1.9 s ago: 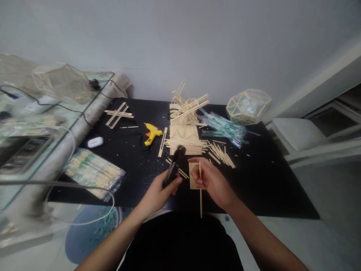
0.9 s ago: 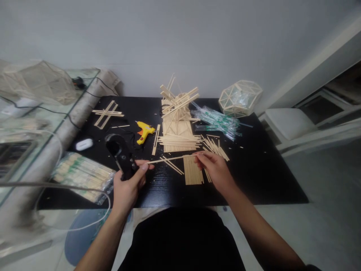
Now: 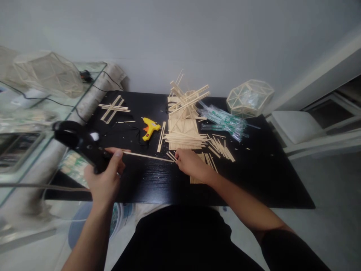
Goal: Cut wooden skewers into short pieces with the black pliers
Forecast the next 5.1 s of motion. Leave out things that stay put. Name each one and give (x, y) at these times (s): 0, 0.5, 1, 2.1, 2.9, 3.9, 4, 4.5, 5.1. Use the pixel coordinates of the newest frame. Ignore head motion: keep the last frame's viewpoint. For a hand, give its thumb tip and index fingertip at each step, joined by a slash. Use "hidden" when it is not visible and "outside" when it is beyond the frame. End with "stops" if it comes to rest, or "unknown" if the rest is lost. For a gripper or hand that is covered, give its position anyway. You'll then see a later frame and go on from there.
black pliers: (82, 145) (148, 127) (175, 129) (173, 139) (170, 141) (170, 157) stops
long wooden skewer: (146, 157) (167, 148) (183, 150) (184, 151) (183, 151) (180, 150) stops
short wooden stick: (173, 156) (179, 159) (185, 158) (186, 157) (186, 157) hidden hidden hidden hidden
left hand: (121, 149)/(119, 154) (157, 140)/(154, 140) (179, 141)/(178, 140) (184, 153)/(179, 150) (183, 155)/(177, 154) (156, 166)/(159, 151) (157, 165)/(161, 149) (157, 166)/(162, 148) (150, 164)/(159, 152)
right hand: (179, 160)/(176, 160) (174, 155)/(172, 155) (177, 155)/(177, 156) stops

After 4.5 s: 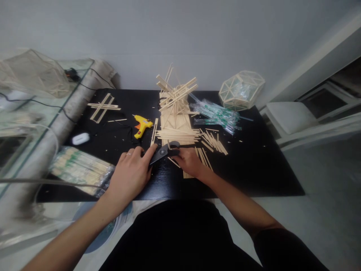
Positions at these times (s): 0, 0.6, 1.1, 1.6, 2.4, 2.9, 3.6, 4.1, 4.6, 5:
black pliers: (162, 153) (162, 153) (159, 153) (141, 156) (153, 161) (160, 161) (166, 162) (158, 155) (153, 150) (152, 149)
long wooden skewer: (169, 145) (168, 145) (166, 145) (170, 156) stops
short wooden stick: hidden hidden hidden (168, 150) (172, 156) (173, 158) (178, 161) (187, 160) (198, 161) (173, 152)
left hand: (149, 163)/(154, 145) (141, 162)/(151, 149) (139, 161)/(147, 148) (144, 161)/(139, 164) (156, 165)/(152, 174) (163, 166)/(157, 174) (168, 166)/(160, 176) (159, 159)/(154, 173) (152, 155)/(151, 168) (151, 155)/(151, 168)
right hand: (169, 155)/(168, 156) (169, 154)/(169, 158) (167, 155)/(167, 158) (169, 155)/(168, 151) (168, 153)/(168, 159) (172, 158)/(172, 167) (177, 161)/(178, 170) (183, 159)/(181, 162) (194, 155)/(194, 152) (173, 155)/(172, 152)

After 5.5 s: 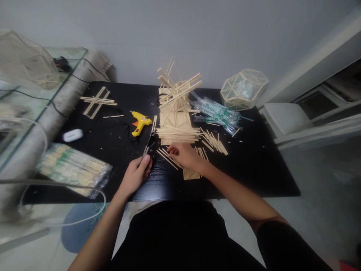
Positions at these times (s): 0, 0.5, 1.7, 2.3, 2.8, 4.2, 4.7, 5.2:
black pliers: (150, 148) (150, 126) (146, 121) (141, 119) (159, 130) (176, 142) stops
long wooden skewer: hidden hidden hidden (178, 134) (184, 130) (190, 137) stops
left hand: (150, 155)/(149, 168) (151, 133)/(153, 148) (146, 123)/(154, 137) (142, 122)/(151, 135) (162, 136)/(159, 144) (175, 149)/(171, 142) stops
right hand: (167, 156)/(167, 154) (167, 153)/(167, 155) (180, 140)/(177, 141) (181, 138)/(176, 140) (193, 135)/(193, 135) (186, 139)/(186, 138) (186, 139)/(186, 138) (186, 138)/(187, 141)

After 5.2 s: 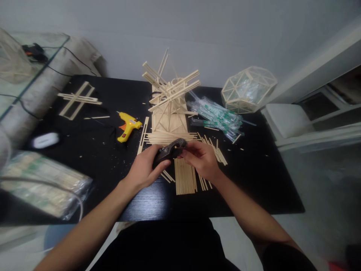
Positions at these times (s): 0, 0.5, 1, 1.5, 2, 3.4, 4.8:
left hand: (168, 160)/(165, 152) (168, 160)/(163, 156) (169, 160)/(165, 153) (168, 160)/(165, 152) (168, 160)/(162, 158) (167, 157)/(159, 158) (166, 159)/(159, 162)

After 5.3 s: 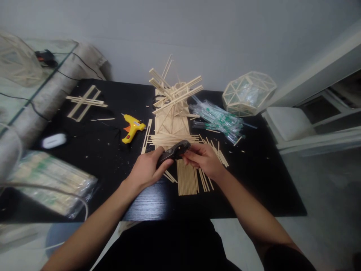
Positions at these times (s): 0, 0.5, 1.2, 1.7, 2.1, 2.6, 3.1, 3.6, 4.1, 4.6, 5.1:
black pliers: (173, 153) (174, 155) (173, 153) (172, 152) (172, 151) (172, 152) (173, 151) (170, 148) (171, 149) (170, 146) (168, 145)
long wooden skewer: (187, 151) (188, 153) (186, 151) (186, 150) (182, 152) (184, 151) (184, 151) (189, 147) (207, 155) (212, 154) (221, 145)
left hand: (170, 159)/(162, 162) (171, 162)/(165, 162) (170, 159)/(161, 164) (169, 158)/(161, 162) (169, 157)/(161, 161) (169, 159)/(165, 158) (170, 158)/(161, 162) (168, 155)/(159, 155) (171, 156)/(158, 156) (169, 154)/(157, 154) (167, 152)/(158, 151)
right hand: (183, 151)/(181, 157) (184, 154)/(182, 160) (182, 151)/(181, 157) (182, 150)/(180, 156) (181, 151)/(181, 151) (182, 151)/(184, 160) (183, 150)/(184, 160) (188, 150)/(188, 152) (179, 154)/(175, 148) (197, 149)/(192, 150) (212, 142)/(212, 148)

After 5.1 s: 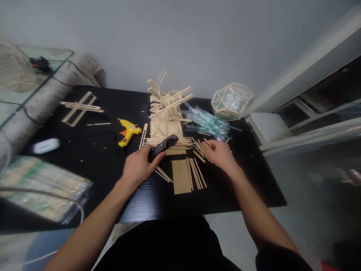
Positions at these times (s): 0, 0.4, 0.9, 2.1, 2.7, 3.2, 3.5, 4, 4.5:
black pliers: (163, 147) (159, 143) (157, 145) (86, 152) (154, 137) (152, 143) (156, 144) (149, 145) (148, 142)
long wooden skewer: (211, 146) (218, 170) (171, 182) (133, 171) (159, 161) (162, 157) (163, 154) stops
short wooden stick: (166, 175) (166, 175) (166, 175) (155, 164) (161, 167) (163, 164) stops
left hand: (163, 153)/(154, 153) (160, 150)/(155, 155) (155, 154)/(158, 164) (119, 156)/(115, 164) (157, 146)/(154, 147) (164, 155)/(161, 152) (165, 157)/(163, 153) (165, 161)/(159, 159) (165, 159)/(159, 156)
right hand: (204, 143)/(203, 149) (206, 145)/(200, 138) (181, 156)/(187, 150) (163, 167)/(158, 166) (157, 162)/(157, 158) (160, 164)/(159, 165) (160, 164)/(161, 167) (160, 164)/(161, 168) (160, 165)/(159, 167)

